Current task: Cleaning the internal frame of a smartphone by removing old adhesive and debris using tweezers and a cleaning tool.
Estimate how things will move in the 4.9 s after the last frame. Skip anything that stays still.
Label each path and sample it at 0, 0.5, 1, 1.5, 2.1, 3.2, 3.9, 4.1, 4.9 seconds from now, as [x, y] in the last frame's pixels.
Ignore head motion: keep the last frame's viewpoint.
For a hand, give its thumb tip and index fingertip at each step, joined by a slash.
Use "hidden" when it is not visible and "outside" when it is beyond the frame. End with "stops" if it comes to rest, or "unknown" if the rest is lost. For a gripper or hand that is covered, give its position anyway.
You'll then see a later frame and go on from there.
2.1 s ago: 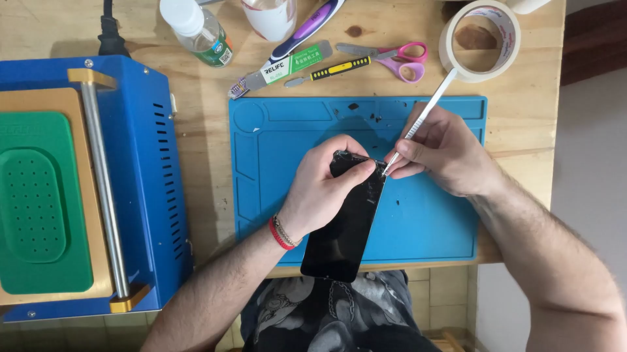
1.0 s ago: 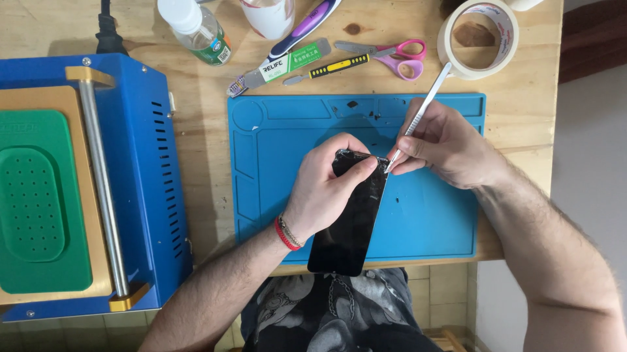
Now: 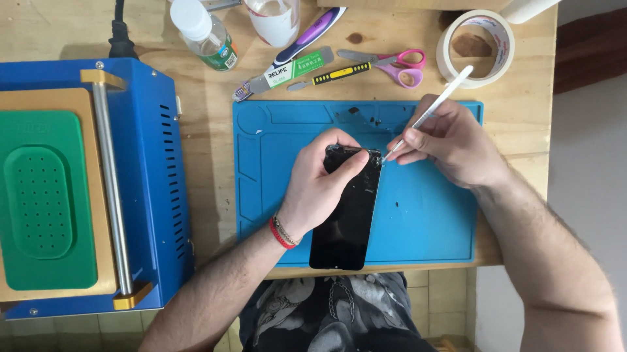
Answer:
black smartphone with cracked screen: [346, 209] [349, 224] [349, 220] [346, 218] [348, 216] [346, 214] stops
silver metal scalpel: [427, 113] [397, 150] [408, 175] [395, 156] [421, 152] [451, 96] [410, 118] [401, 124] [408, 116]
left hand: [364, 151]/[359, 154] [385, 175]/[377, 179] [379, 168]/[372, 172] [377, 166]/[369, 170] [375, 167]/[370, 169] [369, 159]/[364, 162] stops
right hand: [403, 134]/[407, 136] [377, 144]/[374, 135] [388, 162]/[383, 157] [381, 155]/[376, 139] [403, 145]/[388, 141] [403, 166]/[396, 157] [397, 161]/[388, 165] [387, 175]/[383, 176] [383, 168]/[378, 163]

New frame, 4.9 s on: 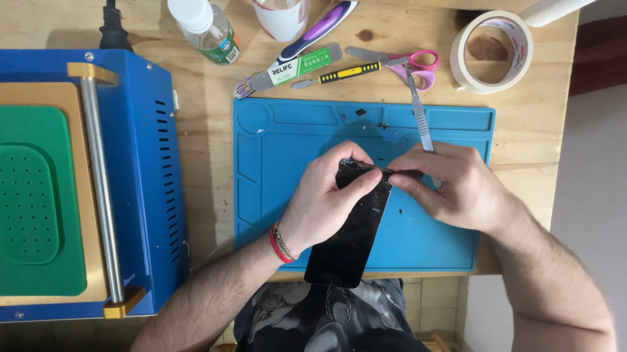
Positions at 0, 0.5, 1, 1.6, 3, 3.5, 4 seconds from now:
silver metal scalpel: [422, 125] [419, 126] [412, 134] [410, 139] [402, 143] [406, 138] [432, 121]
left hand: [378, 174]/[372, 175] [379, 177]/[372, 179] [379, 176]/[373, 178] [383, 174]/[374, 179] [387, 184]/[379, 186] [382, 174]/[373, 177] [380, 171]/[371, 171]
right hand: [393, 178]/[388, 173] [393, 183]/[388, 174] [391, 182]/[389, 182] [398, 186]/[395, 190] [400, 195]/[394, 200] [398, 180]/[395, 194] [408, 160]/[394, 164]

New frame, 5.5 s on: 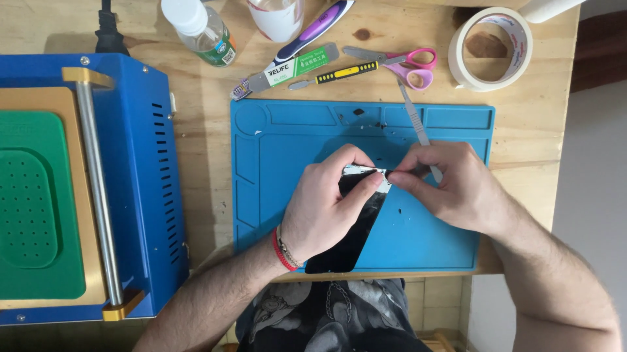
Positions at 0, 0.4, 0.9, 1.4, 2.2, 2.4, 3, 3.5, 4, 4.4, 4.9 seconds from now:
black smartphone with cracked screen: [349, 220] [351, 220] [349, 222] [347, 222] [350, 240] [349, 242] [349, 241] [349, 239] [349, 240] [348, 238] [348, 219]
silver metal scalpel: [419, 130] [423, 127] [459, 99] [453, 118] [478, 83] [459, 85] [447, 92] [442, 97] [462, 88] [452, 142] [503, 125]
left hand: [381, 175]/[372, 178] [381, 173]/[370, 177] [376, 166]/[366, 172] [377, 166]/[366, 172] [388, 182]/[380, 184] [389, 187]/[381, 189] [387, 187]/[379, 188] [387, 183]/[378, 187] [388, 184]/[378, 186] [386, 184]/[378, 185] [368, 161]/[359, 162]
right hand: [391, 177]/[398, 183] [395, 177]/[397, 179] [418, 146]/[422, 154] [401, 178]/[395, 176] [402, 156]/[423, 151] [421, 130]/[412, 136] [394, 156]/[402, 140] [425, 137]/[398, 133] [436, 130]/[415, 113] [537, 192]/[422, 170] [476, 131]/[467, 119]

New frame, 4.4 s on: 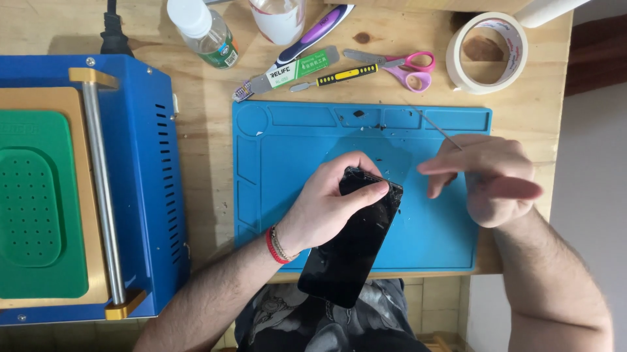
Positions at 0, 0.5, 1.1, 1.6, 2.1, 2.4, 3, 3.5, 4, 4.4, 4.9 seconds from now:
black smartphone with cracked screen: [351, 238] [351, 219] [352, 212] [354, 217] [355, 221] [355, 222] [353, 224] [350, 228] [348, 229] [347, 223] [344, 230]
silver metal scalpel: [453, 143] [501, 127] [461, 140] [459, 143] [446, 141] [442, 142] [434, 141] [432, 140] [437, 140] [437, 138] [458, 149]
left hand: [388, 184]/[379, 186] [370, 162]/[362, 163] [367, 161]/[357, 163] [373, 168]/[365, 169] [377, 170]/[367, 174] [375, 168]/[368, 174] [376, 175]/[368, 181] [375, 178]/[366, 182] [374, 177]/[364, 182] [369, 172]/[363, 178] [374, 184]/[369, 189]
right hand: [536, 191]/[423, 170] [475, 133]/[467, 121] [422, 154]/[426, 144] [405, 169]/[400, 162] [404, 169]/[396, 164] [402, 172]/[396, 169] [402, 172]/[398, 173] [404, 173]/[399, 173] [405, 173]/[399, 172] [403, 168]/[398, 166] [406, 181]/[403, 176]

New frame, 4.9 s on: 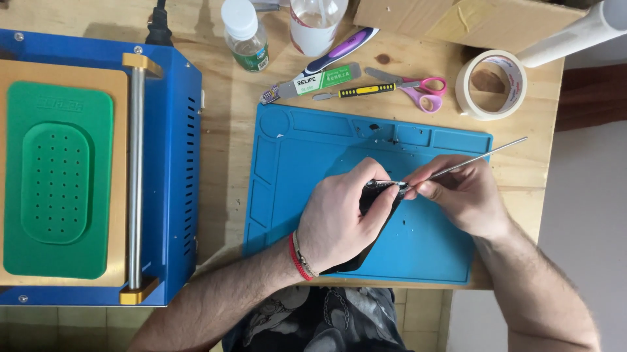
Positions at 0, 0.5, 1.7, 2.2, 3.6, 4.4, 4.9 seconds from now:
black smartphone with cracked screen: [361, 229] [362, 227] [368, 227] [371, 240] [373, 226] stops
silver metal scalpel: [464, 163] [461, 159] [451, 151] [455, 169] [450, 169] [446, 175] [445, 177]
left hand: [392, 187]/[387, 191] [388, 185]/[383, 190] [391, 184]/[383, 190] [407, 205]/[401, 207] [389, 178]/[385, 180] [405, 194]/[391, 170] [400, 194]/[391, 170]
right hand: [414, 190]/[411, 185] [411, 186]/[408, 183] [416, 184]/[410, 184] [412, 157]/[408, 151] [411, 190]/[410, 180] [406, 182]/[406, 190] [411, 184]/[404, 190]

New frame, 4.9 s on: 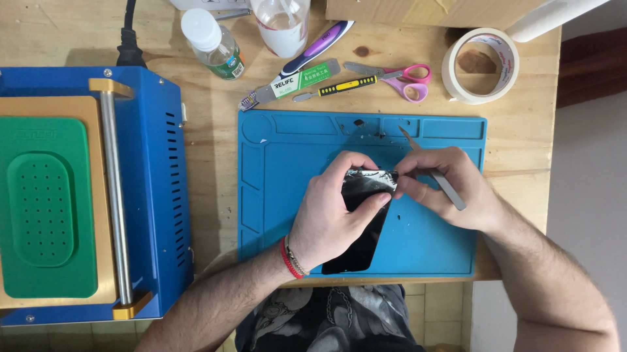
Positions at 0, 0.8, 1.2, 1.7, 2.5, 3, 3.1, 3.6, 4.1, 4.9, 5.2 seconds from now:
silver metal scalpel: [433, 169] [432, 169] [431, 167] [443, 146] [450, 150] [451, 146] [447, 152] [426, 164] [435, 159] [431, 170] [419, 175]
right hand: [399, 180]/[392, 186] [399, 184]/[389, 187] [395, 182]/[391, 186] [404, 159]/[396, 153] [401, 164]/[399, 157] [403, 156]/[397, 151] [402, 167]/[400, 165] [400, 183]/[388, 181] [402, 170]/[394, 171] [395, 176]/[394, 177] [393, 178]/[399, 181]

